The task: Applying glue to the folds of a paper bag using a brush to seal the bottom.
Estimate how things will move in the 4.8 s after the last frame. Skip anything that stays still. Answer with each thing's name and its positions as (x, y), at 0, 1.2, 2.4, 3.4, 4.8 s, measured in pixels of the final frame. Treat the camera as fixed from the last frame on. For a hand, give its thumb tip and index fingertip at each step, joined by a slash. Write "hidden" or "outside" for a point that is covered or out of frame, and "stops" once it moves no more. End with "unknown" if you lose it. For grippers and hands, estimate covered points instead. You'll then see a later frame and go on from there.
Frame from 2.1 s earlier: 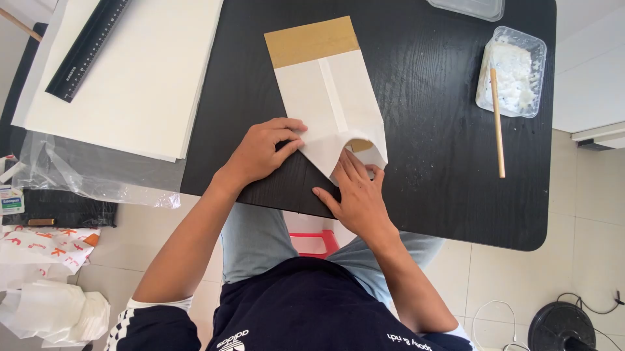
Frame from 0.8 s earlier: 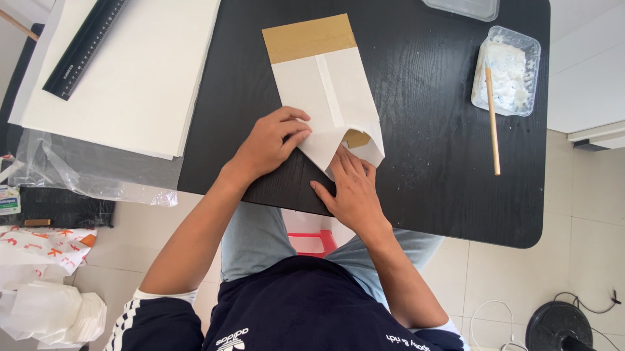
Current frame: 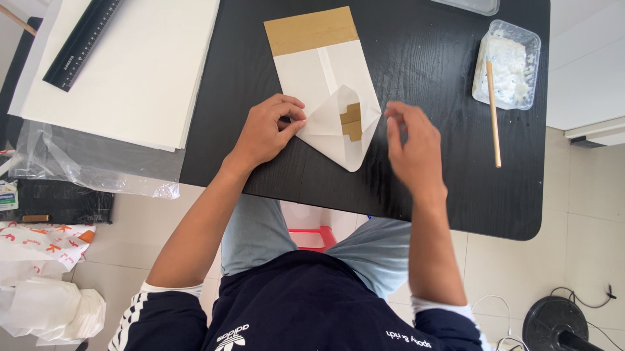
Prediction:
left hand: (302, 122)/(304, 119) (384, 169)/(384, 155) (285, 113)/(289, 107) (292, 113)/(293, 108) (348, 88)/(344, 92)
right hand: (393, 120)/(388, 107) (386, 134)/(373, 114) stops

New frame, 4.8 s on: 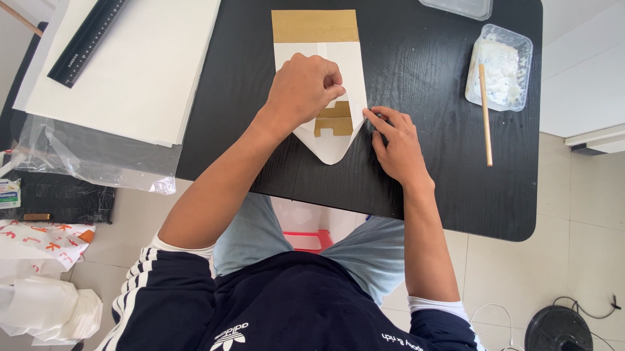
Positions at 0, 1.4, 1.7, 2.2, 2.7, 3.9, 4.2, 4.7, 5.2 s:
white paper bag with brown cardboard insert: (322, 83) (317, 78) stops
left hand: (339, 87)/(336, 91) (274, 102)/(275, 100) (274, 101)/(275, 102) (271, 98)/(272, 97) (271, 96)/(272, 98) (319, 73)/(320, 80) (324, 75)/(324, 79) (302, 71)/(299, 76) (281, 96)/(284, 99)

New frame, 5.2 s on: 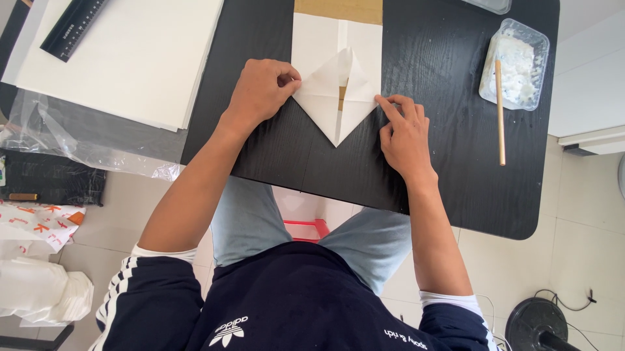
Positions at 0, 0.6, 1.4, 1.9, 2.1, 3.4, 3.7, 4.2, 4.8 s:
white paper bag with brown cardboard insert: (337, 60) (339, 59) (339, 62) (336, 62) (336, 63) (342, 68) (343, 73) stops
left hand: (296, 82)/(299, 85) (297, 79)/(300, 82) (298, 84)/(301, 84) (298, 84)/(302, 88) (298, 84)/(301, 89) (301, 88)/(303, 92) (306, 88)/(307, 86) (348, 72)/(351, 72) (341, 71)/(355, 74)
right hand: (394, 125)/(378, 99) (391, 131)/(373, 106) (375, 147)/(345, 142) (298, 130)/(300, 100) (297, 136)/(307, 107) (387, 108)/(375, 107) (381, 108)/(378, 108) stops

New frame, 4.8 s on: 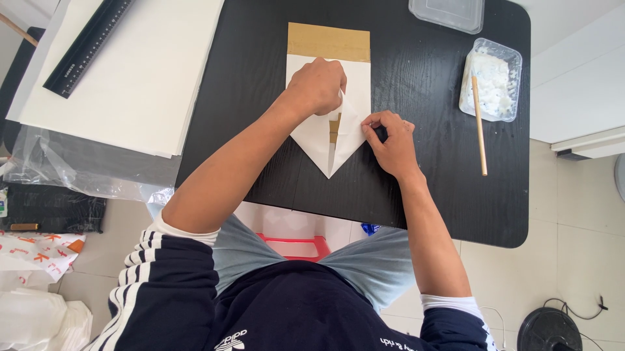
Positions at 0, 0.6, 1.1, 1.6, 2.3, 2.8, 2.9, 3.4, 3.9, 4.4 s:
left hand: (325, 95)/(339, 96) (332, 90)/(340, 97) (327, 87)/(346, 99) (333, 83)/(344, 89) (300, 90)/(307, 94) (288, 115)/(292, 110) (290, 113)/(293, 105) (361, 119)/(356, 112) (352, 112)/(346, 97) (351, 97)/(343, 90)

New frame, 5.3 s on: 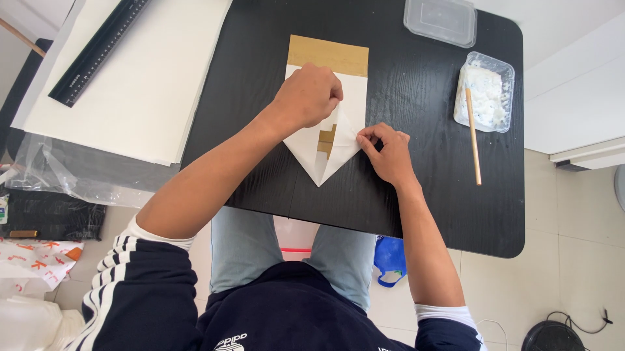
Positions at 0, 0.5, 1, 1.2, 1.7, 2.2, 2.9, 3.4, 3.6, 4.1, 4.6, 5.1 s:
left hand: (327, 95)/(335, 104) (288, 118)/(291, 114) (289, 123)/(292, 121) (288, 123)/(291, 121) (288, 121)/(291, 123) (291, 121)/(292, 124) (292, 124)/(294, 127) (291, 127)/(293, 124) (292, 126)/(295, 119) (345, 118)/(344, 91) (356, 136)/(354, 123) (345, 119)/(342, 104)
right hand: (359, 138)/(358, 141) (356, 138)/(357, 134) (358, 138)/(356, 136) (365, 118)/(363, 115) (293, 105)/(296, 108) (290, 114)/(298, 118) (322, 108)/(329, 108) (356, 125)/(356, 121) (357, 135)/(356, 131) (355, 127)/(354, 130) (359, 138)/(361, 140) (358, 138)/(361, 140)

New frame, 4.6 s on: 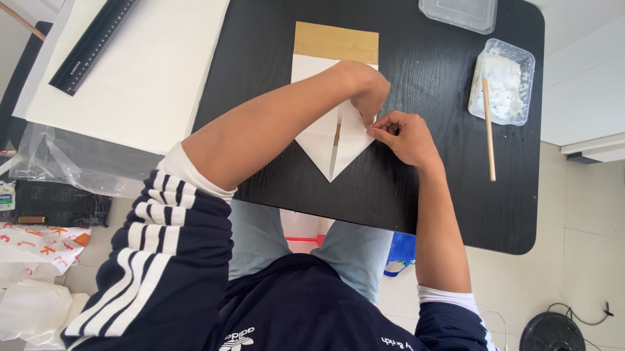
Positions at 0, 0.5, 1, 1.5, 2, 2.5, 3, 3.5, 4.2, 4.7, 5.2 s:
left hand: (367, 128)/(365, 115) (356, 111)/(353, 95) (350, 100)/(348, 77) (350, 96)/(348, 78) (333, 74)/(323, 84) (295, 119)/(296, 118) (298, 119)/(299, 122) stops
right hand: (370, 130)/(372, 133) (370, 131)/(372, 133) (370, 132)/(372, 134) (371, 132)/(373, 135) (371, 131)/(374, 136) (370, 133)/(373, 131) (314, 94)/(319, 98) (316, 111)/(322, 108) (344, 56)/(345, 61) outside/(600, 9) unknown

